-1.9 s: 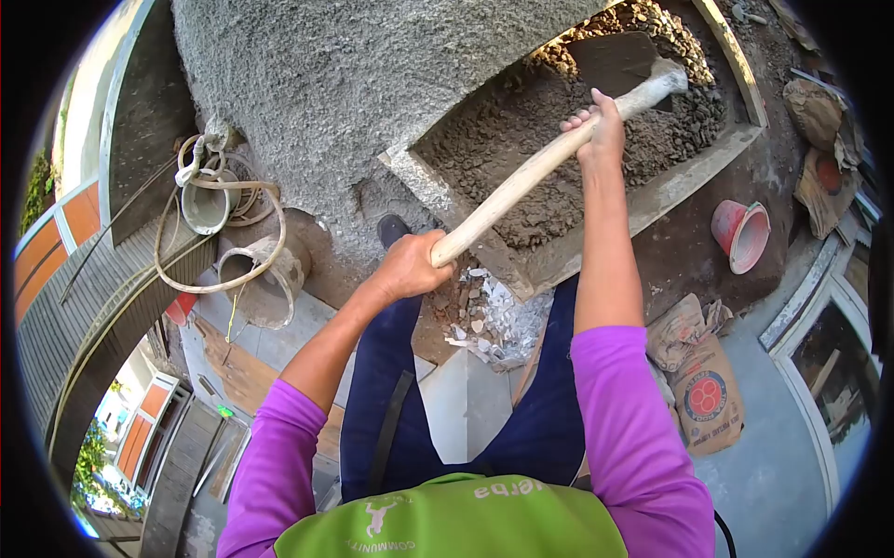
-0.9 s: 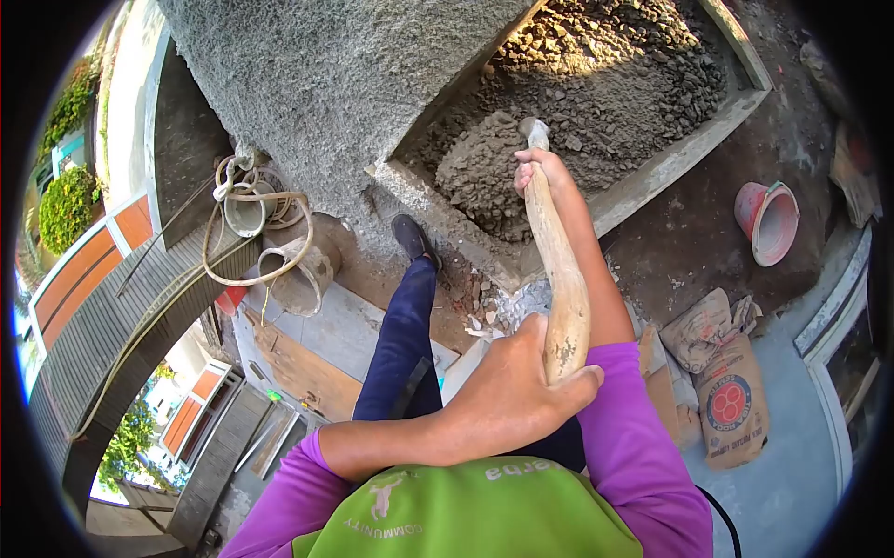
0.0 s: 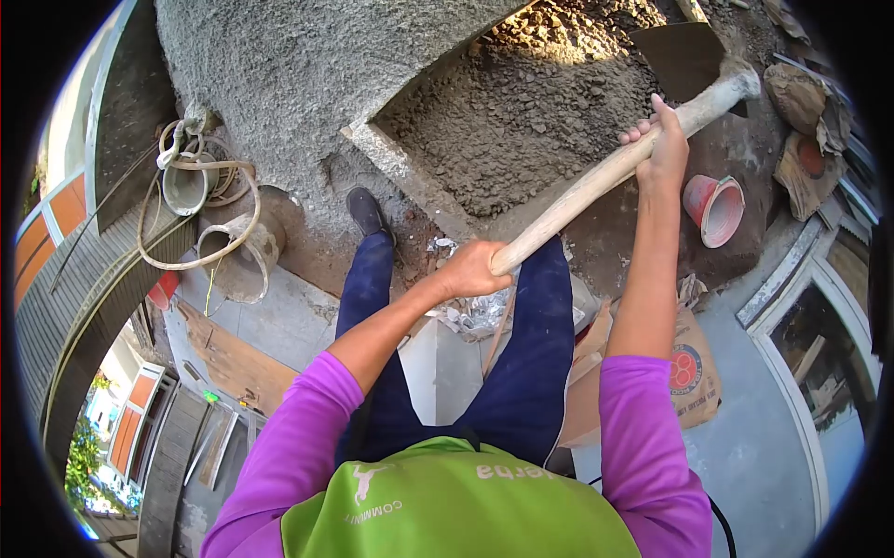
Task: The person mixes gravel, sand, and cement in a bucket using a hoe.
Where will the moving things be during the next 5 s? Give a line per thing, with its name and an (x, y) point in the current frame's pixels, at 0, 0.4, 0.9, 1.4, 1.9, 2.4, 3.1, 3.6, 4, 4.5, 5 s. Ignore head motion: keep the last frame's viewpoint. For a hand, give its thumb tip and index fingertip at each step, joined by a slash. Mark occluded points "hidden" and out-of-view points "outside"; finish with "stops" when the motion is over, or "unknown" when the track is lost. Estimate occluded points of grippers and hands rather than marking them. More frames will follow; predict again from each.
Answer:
wooden-handled hoe: (643, 149) (505, 178) (543, 191) (565, 178) (688, 164) (539, 181) (500, 184) (637, 79) (491, 150) (582, 150) (472, 166)
left hand: (509, 278)/(503, 263) (465, 298)/(457, 297) (582, 302)/(553, 293) (404, 375)/(398, 345) (554, 283)/(545, 271) (503, 294)/(490, 295) (307, 324)/(308, 302) (507, 216)/(492, 198) (457, 285)/(443, 274) (470, 300)/(461, 287) (482, 305)/(463, 300)
right hand: (655, 99)/(656, 116) (501, 143)/(501, 148) (513, 153)/(517, 157) (570, 131)/(572, 139) (706, 116)/(702, 136) (535, 150)/(527, 154) (511, 149)/(512, 158) (666, 29)/(666, 48) (488, 116)/(492, 121) (590, 112)/(580, 113) (455, 131)/(458, 135)

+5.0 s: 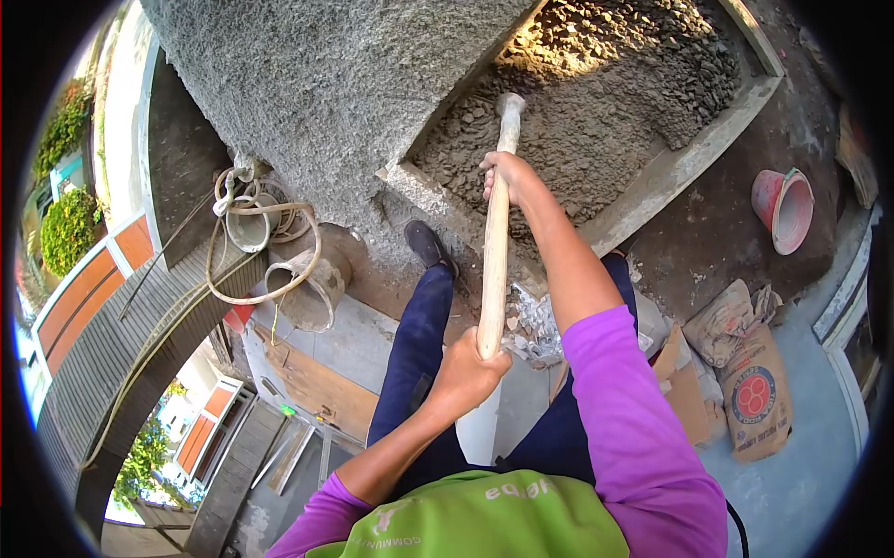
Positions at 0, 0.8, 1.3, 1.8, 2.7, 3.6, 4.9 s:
wooden-handled hoe: (499, 202) (672, 192) (540, 232) (563, 183) (569, 208) (660, 148) (677, 148)
left hand: (506, 358)/(490, 350) (546, 371)/(537, 356) (472, 345)/(461, 334) (364, 374)/(360, 358) (449, 319)/(439, 308) (616, 290)/(607, 287) (611, 282)/(605, 274)
right hand: (485, 162)/(489, 165) (687, 120)/(671, 118) (555, 184)/(548, 191) (541, 156)/(543, 165) (587, 171)/(586, 177) (655, 109)/(652, 116) (676, 116)/(673, 121)

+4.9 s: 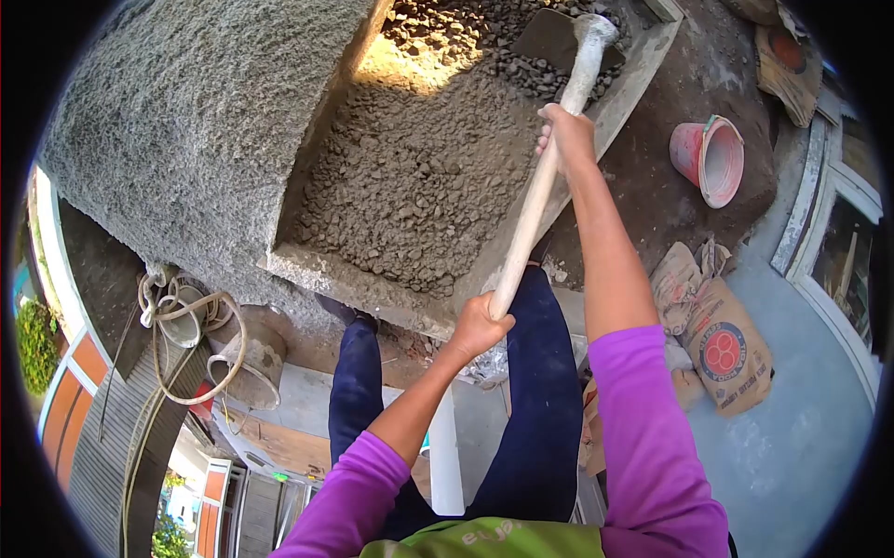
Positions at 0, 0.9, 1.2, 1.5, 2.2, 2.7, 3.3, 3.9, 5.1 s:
wooden-handled hoe: (553, 148) (357, 269) (505, 117) (487, 235) (464, 79) (413, 217) (527, 122) (440, 252) (448, 299)
left hand: (509, 319)/(503, 311) (292, 458)/(283, 444) (492, 315)/(480, 309) (445, 410)/(433, 395) (359, 297)/(350, 282) (451, 405)/(439, 399) (434, 330)/(424, 312) (438, 425)/(424, 416) (407, 472)/(397, 458)
right hand: (545, 110)/(544, 116) (342, 214)/(344, 227) (478, 49)/(480, 56) (480, 184)/(486, 190) (463, 11)/(478, 24) (387, 173)/(391, 180) (529, 59)/(524, 67) (429, 208)/(425, 216) (431, 263)/(438, 271)

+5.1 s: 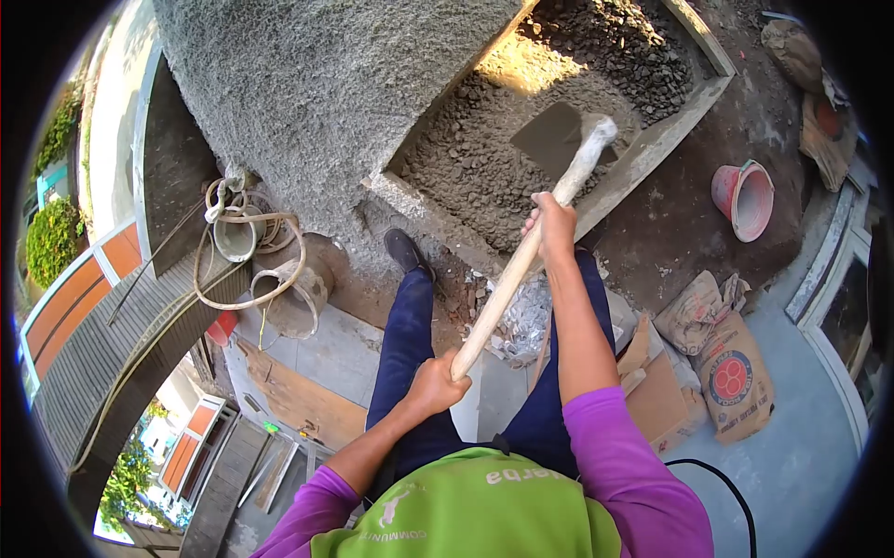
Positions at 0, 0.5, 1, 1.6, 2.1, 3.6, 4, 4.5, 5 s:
wooden-handled hoe: (541, 227) (535, 222) (523, 234) (526, 203) (531, 213) stops
left hand: (464, 378)/(457, 365) (527, 372)/(492, 349) (279, 328)/(284, 336) (270, 349)/(279, 352) (283, 392)/(292, 393) (297, 436)/(304, 434) (293, 430)/(299, 430) (251, 419)/(258, 416) (270, 381)/(276, 380)
right hand: (537, 196)/(539, 204) (512, 283)/(514, 284) (479, 321)/(496, 315) (501, 278)/(511, 277) (502, 290)/(511, 283) (277, 385)/(288, 374) (373, 412)/(384, 414) (302, 351)/(312, 348) (271, 338)/(278, 336)

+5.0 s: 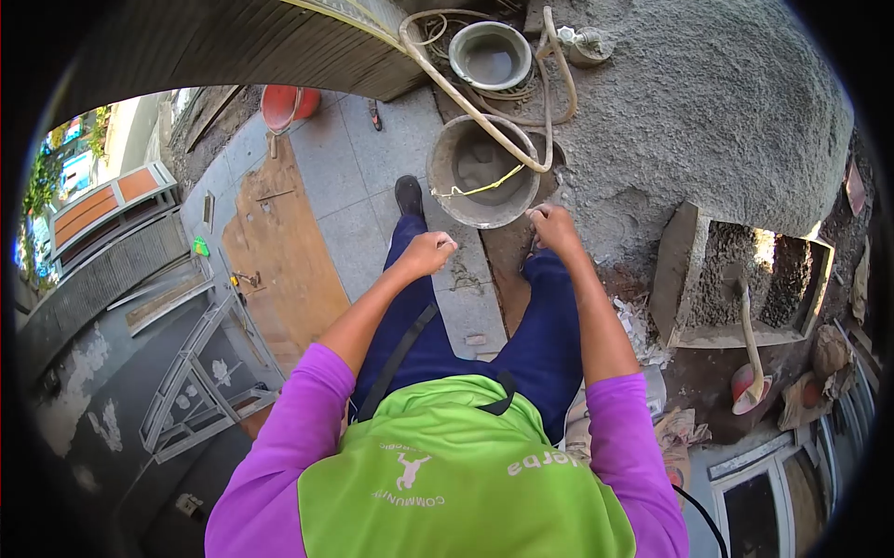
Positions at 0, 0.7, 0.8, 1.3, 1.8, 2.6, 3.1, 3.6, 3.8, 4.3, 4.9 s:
grey wet rag: hidden (474, 159) (474, 159) (467, 162) (457, 186) (478, 168) (480, 199) (479, 202) (485, 190) (489, 202) (493, 217)
left hand: (453, 246)/(451, 251) (427, 181)/(429, 178) (440, 194)/(445, 196) (454, 179)/(462, 193) (467, 176)/(470, 182) (460, 164)/(460, 183) (466, 157)/(482, 168) (485, 190)/(488, 189) (475, 176)/(485, 179) (478, 182)/(482, 186) (479, 200)/(477, 202)
right hand: (532, 211)/(531, 216) (479, 177)/(485, 170) (478, 168)/(486, 155) (471, 173)/(473, 169) (438, 185)/(449, 186) (479, 171)/(478, 165) (477, 162)/(480, 159) (464, 164)/(475, 169) (472, 156)/(472, 150) (460, 160)/(467, 169) (461, 163)/(472, 178)

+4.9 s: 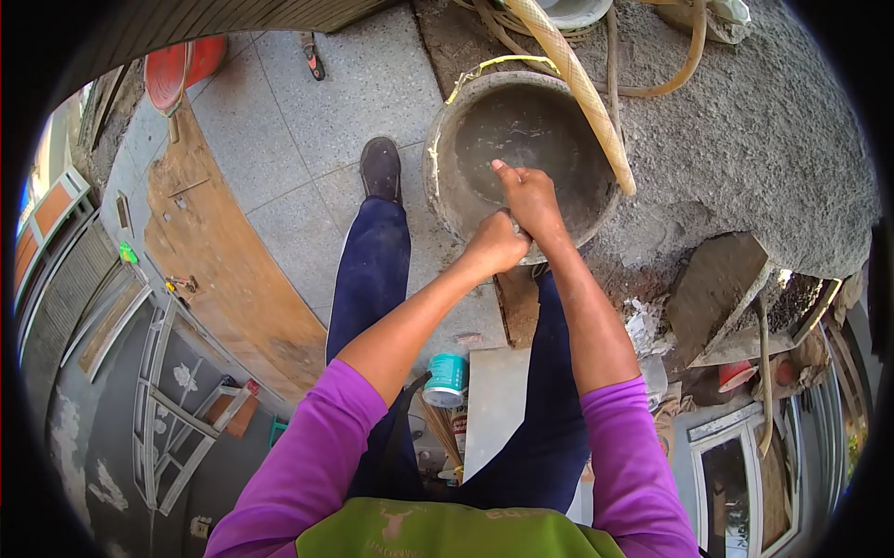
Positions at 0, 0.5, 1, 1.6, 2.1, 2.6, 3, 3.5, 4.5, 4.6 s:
grey wet rag: (518, 227) (511, 220) (669, 226) outside outside outside outside outside hidden hidden
large grey bucket with yellow handle: (521, 165) (521, 165) (521, 165) (530, 178) (518, 226) (345, 384) (302, 406) (336, 426) (310, 403) (297, 399)
left hand: (526, 237)/(516, 234) (522, 240)/(506, 222) (521, 211)/(506, 172) (520, 124)/(503, 99) (539, 328)/(515, 315) (316, 469)/(328, 461) (286, 455)/(295, 447) (319, 464)/(324, 465) (304, 453)/(303, 462) (290, 449)/(290, 457)
right hand: (495, 165)/(509, 190) (505, 161)/(509, 187) (731, 172)/(717, 201) (667, 384)/(683, 371) (675, 431)/(669, 427) (737, 401)/(730, 387) (732, 452)/(731, 413) (437, 423)/(475, 385) (44, 226)/(51, 211) (51, 237)/(58, 223)

